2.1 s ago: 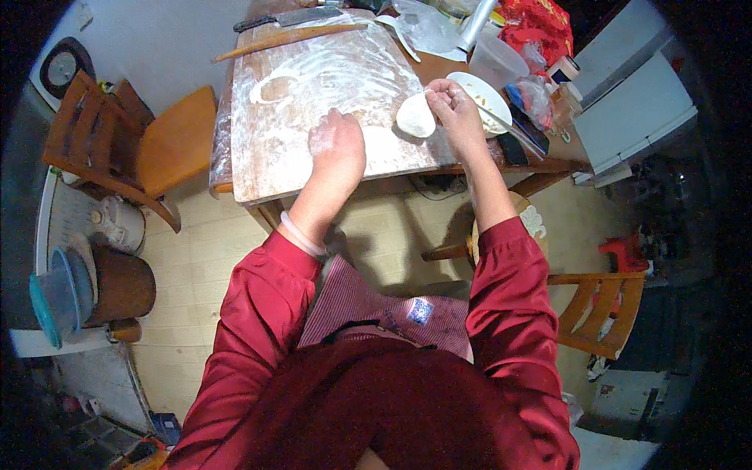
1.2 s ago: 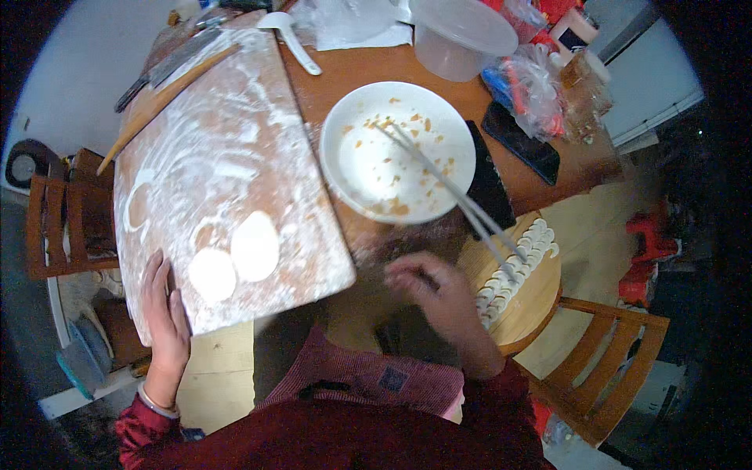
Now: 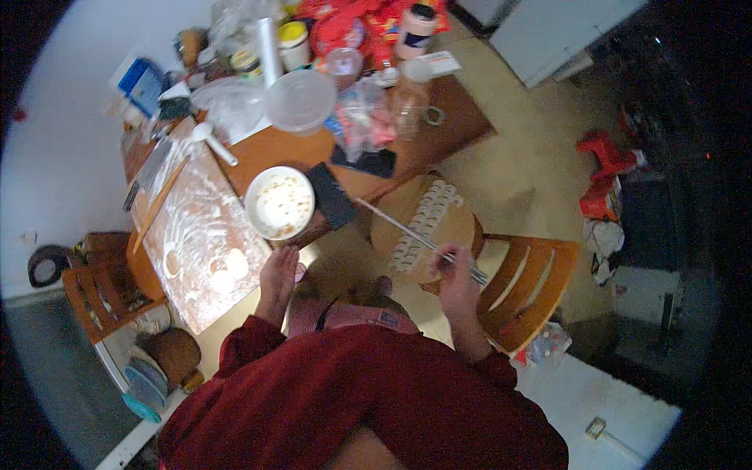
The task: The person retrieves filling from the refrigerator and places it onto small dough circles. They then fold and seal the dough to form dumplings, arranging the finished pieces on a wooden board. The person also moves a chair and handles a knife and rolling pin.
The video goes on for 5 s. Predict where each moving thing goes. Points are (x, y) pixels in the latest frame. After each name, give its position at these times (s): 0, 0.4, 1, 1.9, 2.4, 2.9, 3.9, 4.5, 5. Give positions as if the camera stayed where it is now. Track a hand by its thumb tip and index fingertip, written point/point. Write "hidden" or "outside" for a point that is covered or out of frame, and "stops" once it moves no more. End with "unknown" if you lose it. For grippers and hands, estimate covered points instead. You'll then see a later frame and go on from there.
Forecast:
white bowl: (280, 203) (253, 196) (309, 166) (507, 243) (532, 274) (589, 281) (600, 126) (534, 33) outside
pair of metal chopsticks: (423, 241) (561, 266) (567, 334) (557, 336) (560, 315) (584, 304) (608, 141) (549, 45) (519, 3)
left hand: (275, 252)/(279, 247) (263, 229)/(262, 223) (295, 203)/(300, 192) (452, 261)/(446, 235) (483, 284)/(475, 267) (546, 281)/(538, 271) (571, 139)/(561, 137) (514, 53)/(502, 53) (490, 6)/(479, 9)
right hand: (464, 249)/(441, 253) (568, 286)/(550, 279) (566, 346)/(556, 342) (554, 335)/(549, 331) (552, 321)/(547, 319) (567, 293)/(560, 291) (572, 163)/(568, 161) (543, 75)/(538, 74) (531, 18)/(529, 16)

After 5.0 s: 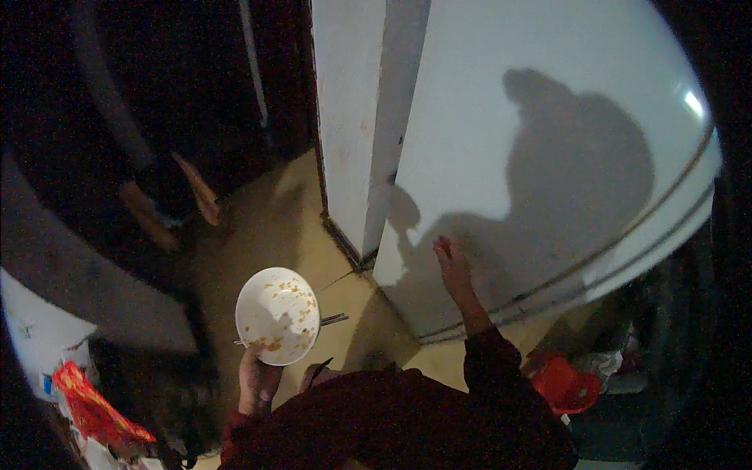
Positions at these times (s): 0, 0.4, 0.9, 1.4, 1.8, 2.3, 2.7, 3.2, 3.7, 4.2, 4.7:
white bowl: (277, 316) (334, 412) outside outside outside outside (527, 463) (578, 431) (608, 396) (600, 398) (591, 408)
pair of metal chopsticks: (328, 321) (372, 396) (466, 469) outside outside outside (532, 459) (575, 434) (609, 393) (633, 373) (618, 412)
upper refrigerator door: outside outside outside outside outside outside outside outside outside outside (636, 390)
left hand: (260, 348)/(267, 330) (330, 440)/(327, 424) outside outside outside outside outside/(522, 466) (574, 436)/(574, 431) (604, 402)/(603, 397) (597, 406)/(595, 400) (590, 415)/(587, 411)
right hand: (439, 254)/(442, 240) (458, 278)/(473, 251) (576, 413)/(575, 395) (590, 428)/(585, 417) (589, 428)/(584, 417) (572, 435)/(565, 426) (548, 448)/(547, 445) (572, 431)/(572, 425) (610, 395)/(608, 393) (632, 374)/(630, 373) (621, 409)/(620, 413)

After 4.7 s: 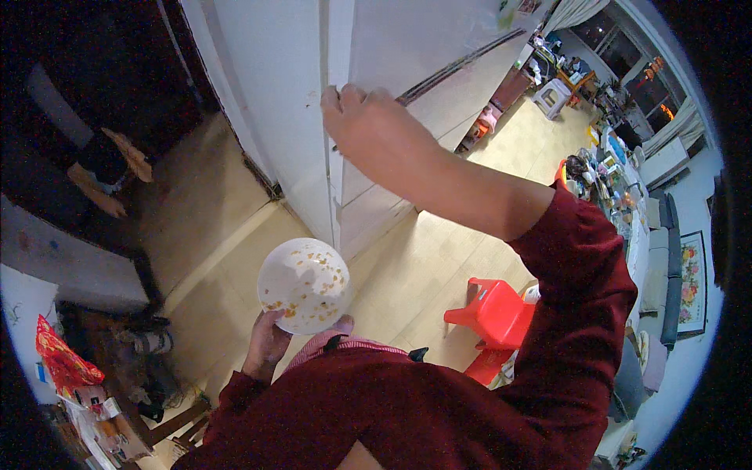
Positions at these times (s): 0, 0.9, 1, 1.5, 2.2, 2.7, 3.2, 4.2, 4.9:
white bowl: (304, 286) (398, 294) (422, 285) (448, 214) (428, 125) (421, 97) (412, 91) (411, 89) (417, 97)
pair of metal chopsticks: (341, 141) (632, 300) (613, 289) (640, 295) (533, 51) (473, 21) (478, 10) (463, 22) (484, 42)
upper refrigerator door: (423, 41) (621, 174) (618, 172) (610, 105) stops
left hand: (280, 309)/(287, 292) (381, 327)/(380, 308) (404, 315)/(403, 298) (432, 242)/(429, 228) (410, 145)/(405, 140) (409, 111)/(397, 108) (397, 103)/(388, 100) (397, 99)/(387, 97) (398, 105)/(393, 101)
right hand: (363, 130)/(344, 106) (623, 289)/(626, 274) (612, 284)/(617, 273) (665, 292)/(657, 284) (555, 47)/(537, 61) (476, 4)/(464, 20) outside/(467, 9) (454, 9)/(445, 20) (498, 25)/(481, 34)

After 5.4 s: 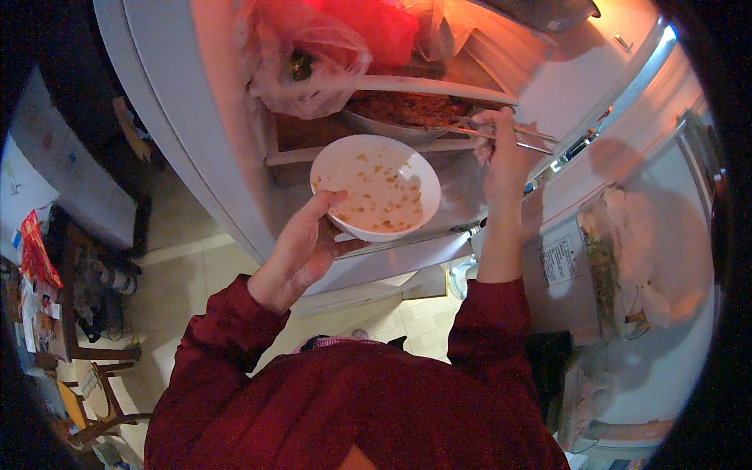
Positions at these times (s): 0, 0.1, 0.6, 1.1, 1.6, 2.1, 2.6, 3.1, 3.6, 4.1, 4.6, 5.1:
white bowl: (375, 188) (375, 188) (376, 184) (377, 185) (377, 185) (379, 183) (378, 183) (378, 183) (376, 186) (371, 185) (397, 193) (445, 214)
pair of metal chopsticks: (493, 134) (484, 127) (490, 133) (497, 141) (481, 117) (489, 129) (480, 117) (482, 127) (477, 135) (465, 177) (472, 209) (529, 244)
right hand: (507, 107)/(481, 119) (493, 104)/(467, 117) (514, 119)/(486, 121) (534, 115)/(503, 126) (475, 91)/(454, 109) (496, 103)/(471, 115) (480, 96)/(459, 109) (489, 105)/(464, 115) (518, 130)/(489, 129) (508, 160)/(471, 173) (522, 203)/(492, 209) (574, 262)/(552, 258)

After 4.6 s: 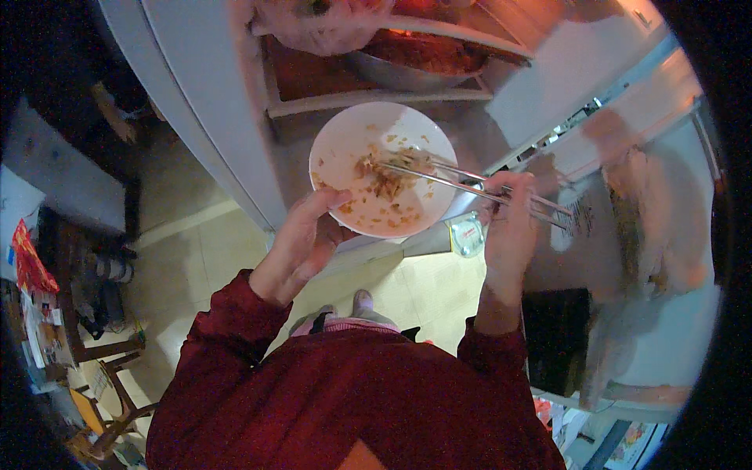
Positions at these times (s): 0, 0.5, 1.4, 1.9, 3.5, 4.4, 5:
white bowl: (383, 169) (467, 193) (393, 386) (172, 441) hidden hidden hidden
pair of metal chopsticks: (476, 188) (540, 228) (609, 369) (496, 310) (75, 427) hidden (54, 405)
upper refrigerator door: (623, 241) (623, 241) (636, 255) (448, 276) hidden (568, 119) (568, 119)
left hand: (344, 191)/(357, 177) (412, 209)/(407, 191) (344, 406)/(339, 364) (185, 434)/(184, 413) unknown
right hand: (538, 183)/(500, 188) (590, 251)/(566, 245) (621, 358)/(620, 353) (458, 283)/(528, 286) (78, 433)/(79, 428) unknown

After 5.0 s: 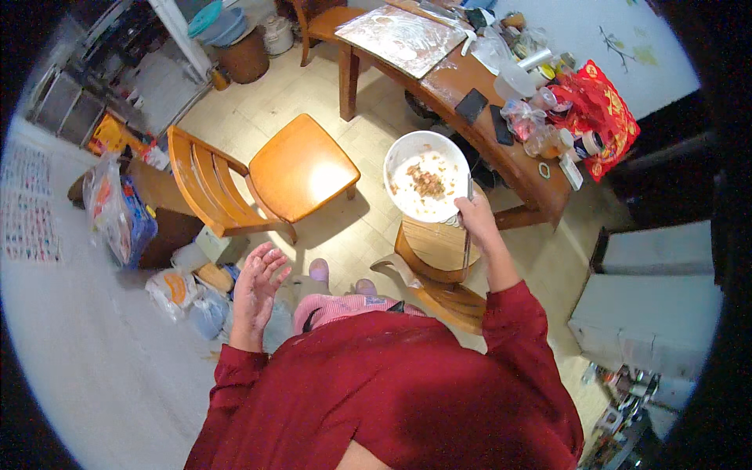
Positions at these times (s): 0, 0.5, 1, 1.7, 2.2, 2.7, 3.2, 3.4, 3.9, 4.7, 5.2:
white bowl: (428, 176) (448, 116) (460, 87) (449, 69) stops
pair of metal chopsticks: (468, 223) (460, 186) (463, 128) (454, 111) (408, 96) (425, 83) (475, 98) (472, 99) (468, 73) (464, 56) (423, 46)
small dough circle: hidden hidden (398, 51) (398, 51) (398, 51) (398, 51) (398, 51) (401, 51) (406, 52) (403, 19) (392, 15)
left hand: (260, 260)/(270, 246) (189, 182)/(198, 176) (185, 149)/(191, 149) (347, 82)/(355, 87) (393, 103)/(401, 107) (396, 102)/(404, 104) (427, 71)/(426, 64) (400, 64)/(400, 61) (403, 60)/(400, 60) (398, 35)/(400, 34) (388, 29)/(397, 35)
right hand: (457, 199)/(454, 201) (464, 148)/(462, 149) (467, 110)/(464, 113) (449, 97)/(446, 101) (416, 92)/(419, 85) (434, 81)/(430, 85) (486, 88)/(477, 89) (484, 89)/(473, 91) (470, 70)/(467, 74) (471, 45)/(459, 49) (404, 33)/(404, 35)

